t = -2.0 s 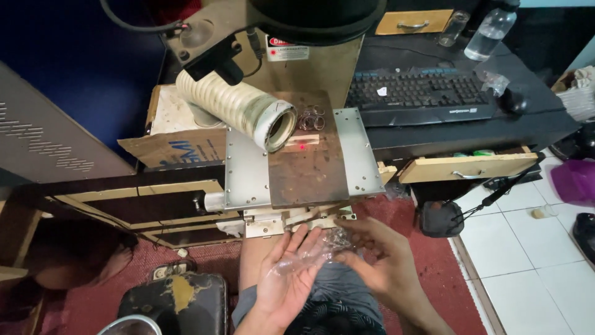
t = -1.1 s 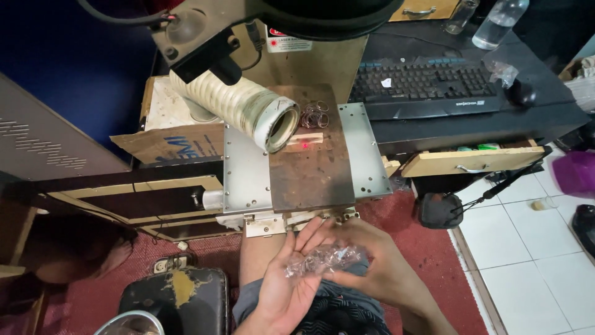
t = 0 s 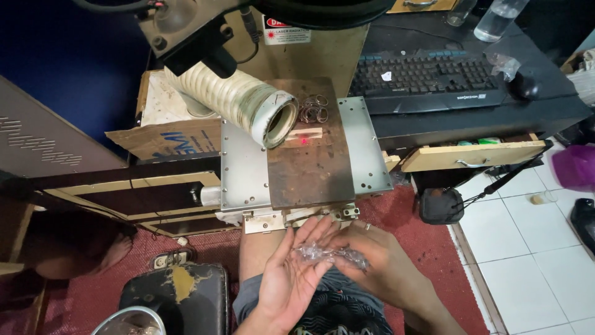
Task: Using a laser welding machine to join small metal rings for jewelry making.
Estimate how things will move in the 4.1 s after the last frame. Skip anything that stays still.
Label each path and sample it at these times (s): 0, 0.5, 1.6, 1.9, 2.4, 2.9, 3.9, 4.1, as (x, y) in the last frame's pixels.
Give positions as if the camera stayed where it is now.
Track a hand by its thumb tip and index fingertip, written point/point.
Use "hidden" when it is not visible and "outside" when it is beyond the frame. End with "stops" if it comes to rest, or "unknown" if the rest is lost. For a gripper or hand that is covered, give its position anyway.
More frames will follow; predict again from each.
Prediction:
small clear plastic bag: (332, 255) (333, 256) (327, 254) (328, 256) (331, 257) (330, 255) (444, 154) (432, 90)
bunch of small metal rings: (324, 253) (318, 253) (314, 251) (312, 249) (310, 248) (309, 247) hidden hidden
left hand: (291, 229)/(320, 217) (295, 229)/(322, 220) (302, 227)/(311, 235) (299, 226)/(311, 230) (300, 225)/(307, 234) (299, 224)/(304, 234) (300, 241)/(306, 239) (296, 243)/(299, 246)
right hand: (331, 261)/(328, 245) (322, 262)/(319, 244) (320, 261)/(315, 243) (322, 256)/(317, 244) (325, 251)/(321, 246) (319, 254)/(321, 245) (439, 151)/(444, 151) (439, 85)/(440, 88)

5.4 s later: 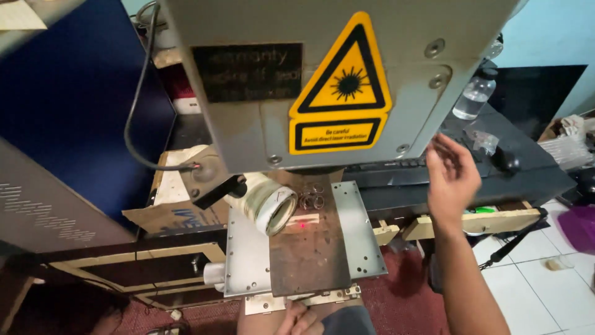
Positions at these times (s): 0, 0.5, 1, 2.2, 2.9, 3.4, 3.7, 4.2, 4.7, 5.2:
bunch of small metal rings: hidden (307, 317) hidden outside (300, 325) (302, 330) hidden hidden hidden hidden
small metal ring: hidden hidden hidden hidden hidden hidden (317, 328) (329, 284) (308, 247) (309, 240)
right hand: (430, 153)/(438, 138) (315, 325)/(308, 302) (331, 309)/(333, 306) outside outside (314, 326)/(313, 323) (321, 326)/(325, 319) (333, 286)/(331, 281) (311, 250)/(315, 246) (312, 242)/(318, 242)

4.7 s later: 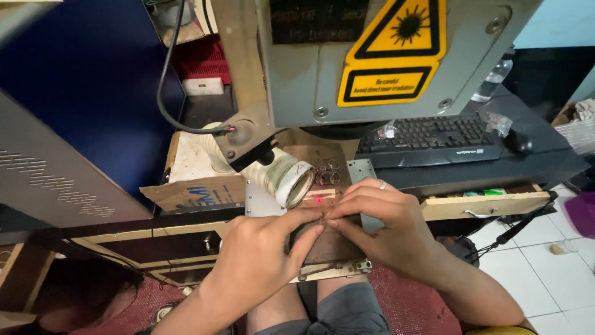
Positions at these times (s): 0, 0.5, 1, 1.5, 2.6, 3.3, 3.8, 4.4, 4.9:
small metal ring: (324, 220) (324, 214) (318, 198) stops
left hand: (317, 228)/(314, 213) (316, 221)/(316, 213) (287, 204)/(303, 197) (308, 196)/(303, 211) (286, 241)/(279, 220) (288, 241)/(279, 224) (286, 236)/(277, 219) (298, 203)/(301, 217) (303, 209)/(305, 200)
right hand: (327, 223)/(330, 219) (327, 215)/(334, 215) (326, 198)/(329, 194) (328, 195)/(329, 191) (364, 258)/(349, 184) (362, 262)/(347, 188) (363, 231)/(357, 182) (326, 195)/(322, 192) (332, 200)/(328, 185)

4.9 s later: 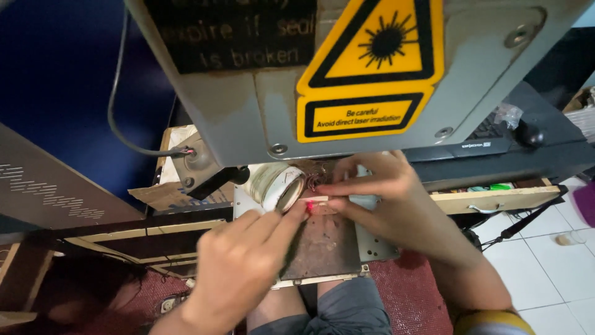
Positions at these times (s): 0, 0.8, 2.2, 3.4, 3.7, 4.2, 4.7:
left hand: (294, 218)/(297, 209) (299, 206)/(288, 230) (276, 248)/(269, 225) (245, 225)/(257, 215) (223, 223)/(240, 204) (209, 225)/(210, 205) (228, 228)/(225, 208)
right hand: (327, 207)/(322, 191) (318, 201)/(314, 200) (353, 262)/(343, 187) (373, 171)/(390, 150) (373, 178)/(396, 159) (373, 178)/(396, 161) (399, 160)/(413, 150)

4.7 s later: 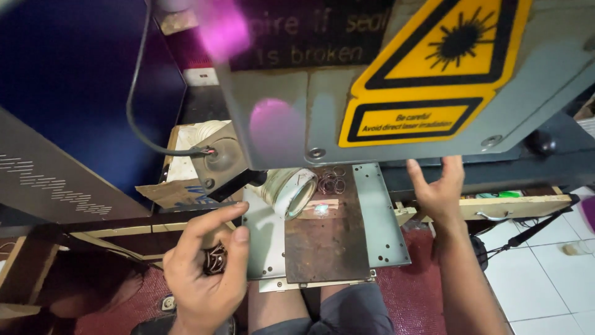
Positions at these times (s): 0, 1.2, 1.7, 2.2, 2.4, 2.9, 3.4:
bunch of small metal rings: (215, 260) (284, 253) (291, 252) (292, 254) (291, 254) (287, 250) (264, 256)
small metal ring: hidden hidden hidden hidden hidden (296, 240) (322, 226)
left hand: (242, 227)/(240, 207) (319, 235)/(320, 198) (321, 241)/(320, 188) (314, 248)/(312, 181) (318, 245)/(326, 193) (309, 240)/(322, 196) (316, 233)/(316, 223)
right hand: (411, 163)/(426, 153) (348, 161)/(337, 153) (322, 244)/(322, 232) (304, 241)/(294, 243) (301, 247)/(303, 250) (303, 241)/(305, 243) (325, 231)/(330, 220)

